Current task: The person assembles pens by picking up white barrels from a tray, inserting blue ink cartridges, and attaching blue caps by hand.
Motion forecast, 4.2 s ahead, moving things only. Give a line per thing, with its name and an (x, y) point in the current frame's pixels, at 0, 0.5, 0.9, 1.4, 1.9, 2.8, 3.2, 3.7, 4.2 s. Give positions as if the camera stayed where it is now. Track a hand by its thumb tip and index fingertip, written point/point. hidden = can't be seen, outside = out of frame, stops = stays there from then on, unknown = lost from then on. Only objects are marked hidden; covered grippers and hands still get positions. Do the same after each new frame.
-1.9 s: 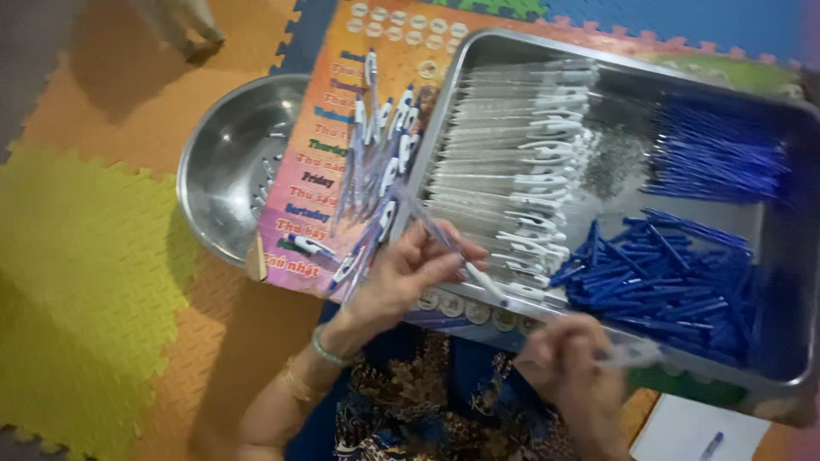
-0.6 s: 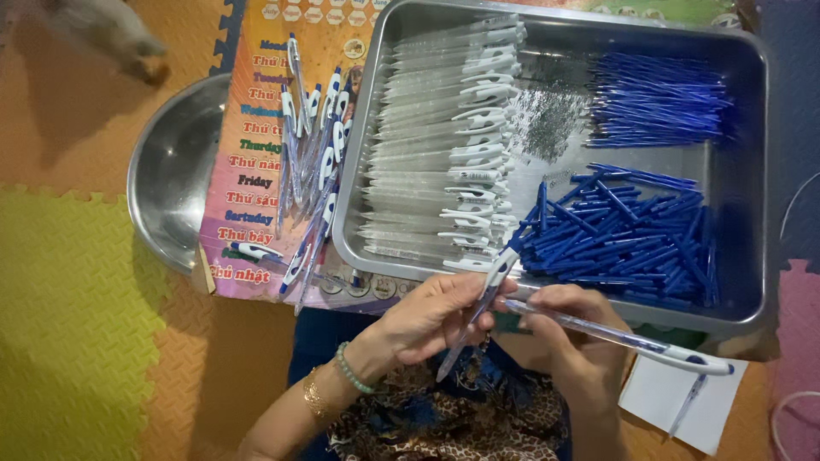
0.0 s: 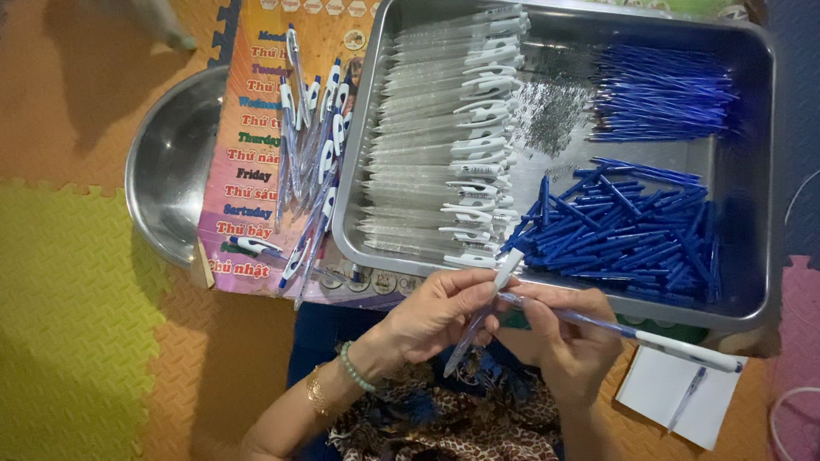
clear pen with white clip and blue button: (621, 330) (579, 385) (696, 300) (679, 219) (794, 206) (619, 200) (633, 200) (778, 216) (818, 107)
clear pen barrel with white clip: (482, 311) (484, 304) (508, 307) (513, 324) (496, 334) (540, 247) (543, 235) (542, 310) (510, 296)
blue pen plunger: hidden hidden hidden (582, 273) (641, 255) hidden hidden hidden hidden
blue ink cartridge: hidden hidden hidden hidden hidden hidden hidden (633, 280) (686, 164)
left hand: (492, 290)/(516, 287) (493, 288)/(515, 277) (518, 305)/(548, 279) (528, 320)/(564, 279) (527, 308)/(564, 281) (566, 242)/(549, 244) (606, 259)/(601, 260) (553, 315)/(596, 292) (533, 293)/(568, 276)
right hand: (530, 301)/(537, 298) (510, 326)/(525, 316) (618, 267)/(585, 257) (628, 233)/(598, 258) (716, 213)/(688, 227) (581, 228)/(560, 225) (575, 276)/(574, 235) (686, 242)/(671, 274) (741, 116)/(729, 139)

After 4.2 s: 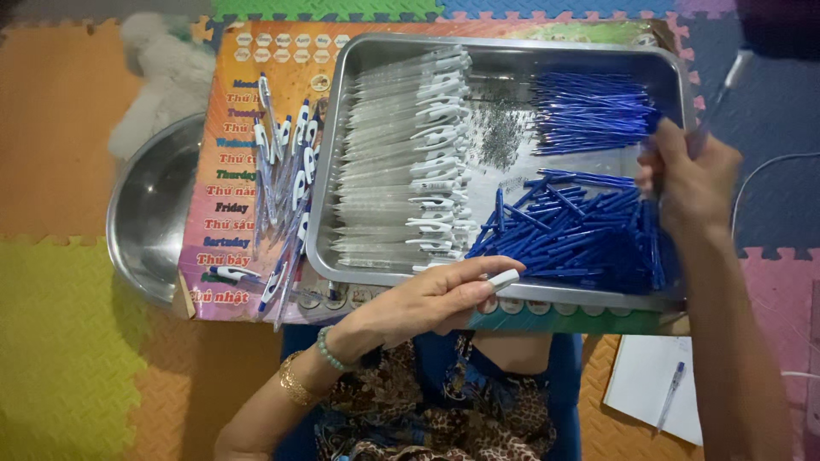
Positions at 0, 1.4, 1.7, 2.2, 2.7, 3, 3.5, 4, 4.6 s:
clear pen with white clip and blue button: (715, 109) (588, 140) (531, 127) (511, 151) (509, 151) (489, 185) (594, 278) (596, 301) (601, 312)
clear pen barrel with white clip: (474, 292) (403, 164) (400, 150) (391, 153) hidden hidden hidden hidden hidden
clear pen barrel with white clip: hidden hidden hidden hidden hidden hidden hidden (245, 161) (409, 288)
left hand: (492, 285)/(525, 270) (422, 168)/(439, 155) (414, 167)/(429, 153) (410, 153)/(426, 133) (274, 181)/(272, 158) (339, 182)/(340, 159) (270, 173)/(256, 160) (249, 184)/(253, 174) (405, 290)/(428, 255)
right hand: (658, 121)/(652, 141) (548, 178)/(540, 174) (517, 162)/(514, 155) (515, 179)/(519, 171) (504, 173)/(511, 168) (482, 198)/(486, 203) (555, 283)/(538, 282) (563, 305)/(544, 307) (597, 313)/(531, 312)

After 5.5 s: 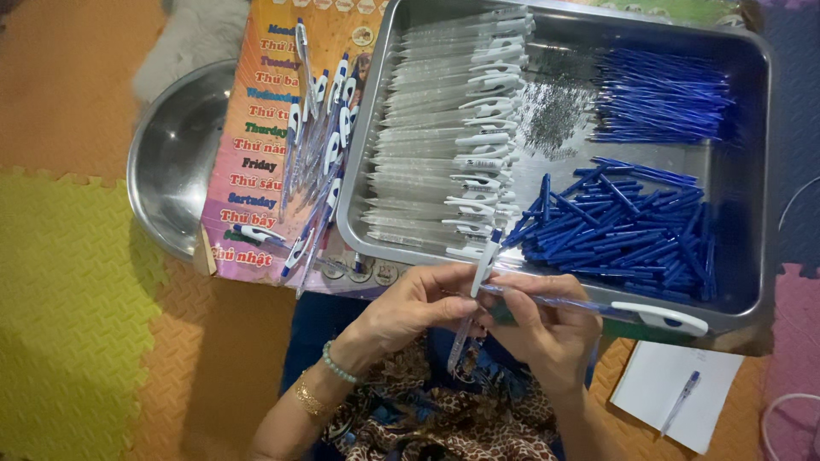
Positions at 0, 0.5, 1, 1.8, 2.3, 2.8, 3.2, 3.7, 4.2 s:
clear pen with white clip and blue button: (596, 307) (585, 367) (657, 290) (714, 215) (694, 211) (569, 248) (617, 235) (730, 212) (760, 105)
clear pen barrel with white clip: (473, 301) (475, 308) (483, 324) (479, 312) (482, 305) (511, 254) (506, 260) (476, 286) (471, 287)
blue pen plunger: hidden hidden (542, 275) (615, 260) hidden hidden hidden hidden hidden
blue ink cartridge: hidden hidden hidden hidden hidden hidden (558, 265) (597, 263) (655, 159)
left hand: (476, 306)/(501, 271) (483, 307)/(504, 274) (485, 330)/(519, 293) (487, 323)/(517, 285) (485, 313)/(513, 284) (510, 268)/(509, 286) (478, 272)/(507, 258) (474, 292)/(517, 263) (475, 291)/(509, 262)
right hand: (509, 293)/(514, 283) (496, 313)/(512, 308) (579, 281)/(563, 258) (653, 231)/(641, 253) (657, 236)/(649, 229) (548, 259)/(516, 253) (565, 263)/(555, 266) (666, 235)/(650, 260) (708, 115)/(690, 138)

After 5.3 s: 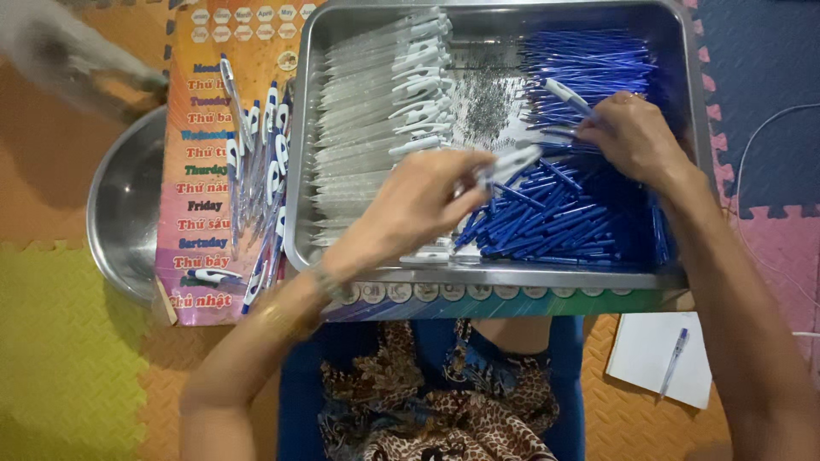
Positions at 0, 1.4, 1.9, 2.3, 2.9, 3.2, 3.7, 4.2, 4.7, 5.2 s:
clear pen with white clip and blue button: (579, 105) (589, 70) (602, 89) (651, 104) (683, 141) (653, 310) (585, 324) (517, 320) (477, 308) (549, 297)
clear pen barrel with white clip: (480, 179) (484, 103) (385, 135) hidden hidden hidden hidden hidden hidden hidden
clear pen barrel with white clip: (261, 259) (261, 259) hidden hidden hidden hidden (260, 255) (385, 303) (407, 278) (464, 370)
left hand: (488, 193)/(497, 165) (478, 91)/(473, 104) (396, 162)/(407, 137) (406, 177)/(415, 138) (298, 184)/(278, 138) (276, 247)/(259, 222) (272, 230)/(273, 225) (391, 290)/(384, 241) (409, 282)/(401, 251) (441, 355)/(474, 321)
right hand: (582, 132)/(586, 132) (598, 92)/(604, 83) (603, 113)/(615, 104) (642, 128)/(654, 127) (659, 177)/(655, 169) (614, 312)/(592, 312) (562, 333)/(548, 335) (497, 333)/(477, 320) (455, 324)/(443, 299) (522, 302)/(516, 309)

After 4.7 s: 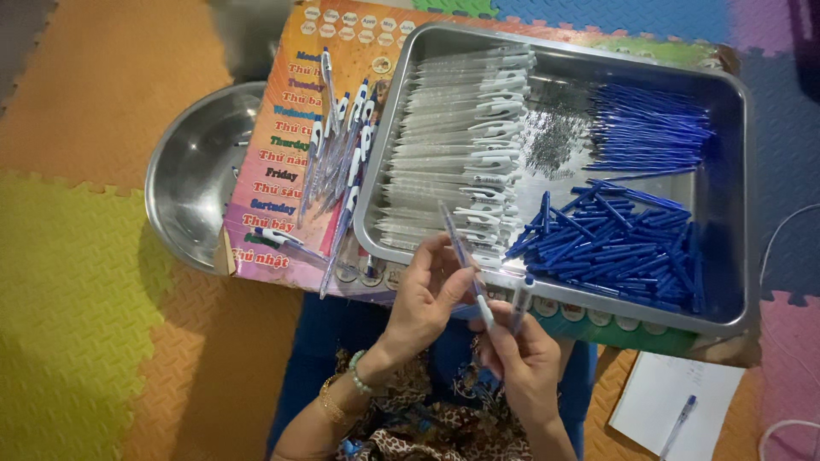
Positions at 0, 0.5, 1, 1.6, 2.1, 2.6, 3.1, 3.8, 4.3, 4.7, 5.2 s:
clear pen with white clip and blue button: (519, 314) (589, 317) (658, 328) (605, 329) (604, 354) (685, 383) (635, 285) (645, 233) (593, 276) (570, 275) (632, 259)
clear pen barrel with white clip: (468, 269) (503, 365) (481, 319) (486, 319) (489, 313) (489, 316) (499, 338) (495, 335) (501, 308) (507, 272) (460, 250)
blue pen plunger: hidden hidden hidden hidden hidden hidden (563, 310) (611, 277) hidden hidden hidden
left hand: (471, 272)/(466, 244) (489, 343)/(521, 321) (493, 311)/(517, 291) (494, 297)/(517, 291) (496, 303)/(516, 290) (498, 304)/(521, 288) (511, 331)/(537, 320) (508, 330)/(534, 312) (516, 307)/(530, 291) (520, 289)/(520, 294) (476, 264)/(496, 245)
right hand: (496, 324)/(487, 301) (562, 316)/(553, 323) (672, 329)/(590, 309) (536, 312)/(548, 305) (537, 318)/(542, 327) (614, 350)/(593, 351) (584, 297)/(573, 305) (614, 253)/(612, 259) (571, 304)/(542, 292) (552, 293)/(528, 284) (587, 280)/(575, 281)

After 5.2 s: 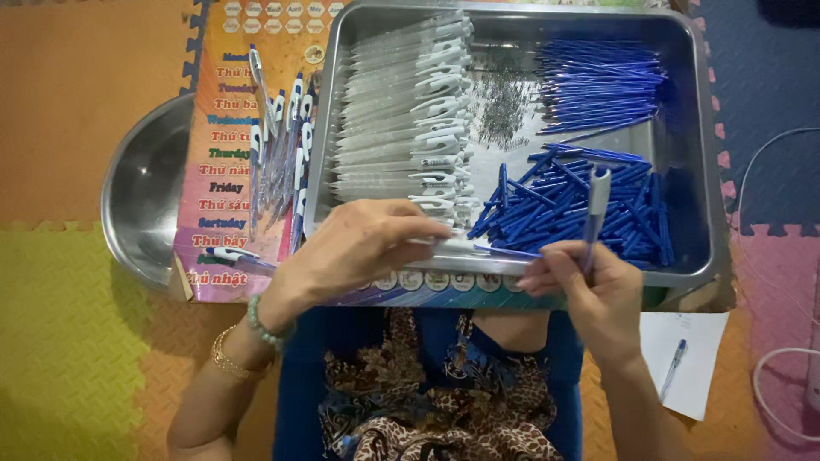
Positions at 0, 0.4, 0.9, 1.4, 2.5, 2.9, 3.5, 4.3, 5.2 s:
clear pen with white clip and blue button: (593, 224) (642, 196) (643, 189) (620, 197) (695, 65) (713, 128) (744, 236) (672, 299) (602, 295)
clear pen barrel with white clip: (416, 241) (401, 227) (400, 199) hidden hidden hidden hidden hidden hidden
clear pen with white clip and blue button: (254, 179) (254, 179) (254, 179) (254, 179) (254, 179) (254, 178) (254, 176) (463, 292) (472, 300)
blue ink cartridge: (509, 252) (536, 230) (543, 224) (546, 233) (617, 137) hidden hidden hidden hidden
left hand: (433, 254)/(451, 231) (410, 242)/(427, 215) (412, 208)/(425, 188) (489, 232)/(492, 226) (504, 92)/(496, 118) (286, 154)/(276, 151) (261, 162)/(247, 181) (469, 287)/(492, 253) (479, 297)/(505, 265)
right hand: (550, 252)/(541, 254) (593, 228)/(586, 234) (598, 221)/(589, 232) (577, 230)/(569, 237) (659, 82)/(666, 91) (747, 212)/(749, 206) (736, 238)/(687, 257) (579, 288)/(585, 286) (515, 283)/(520, 277)

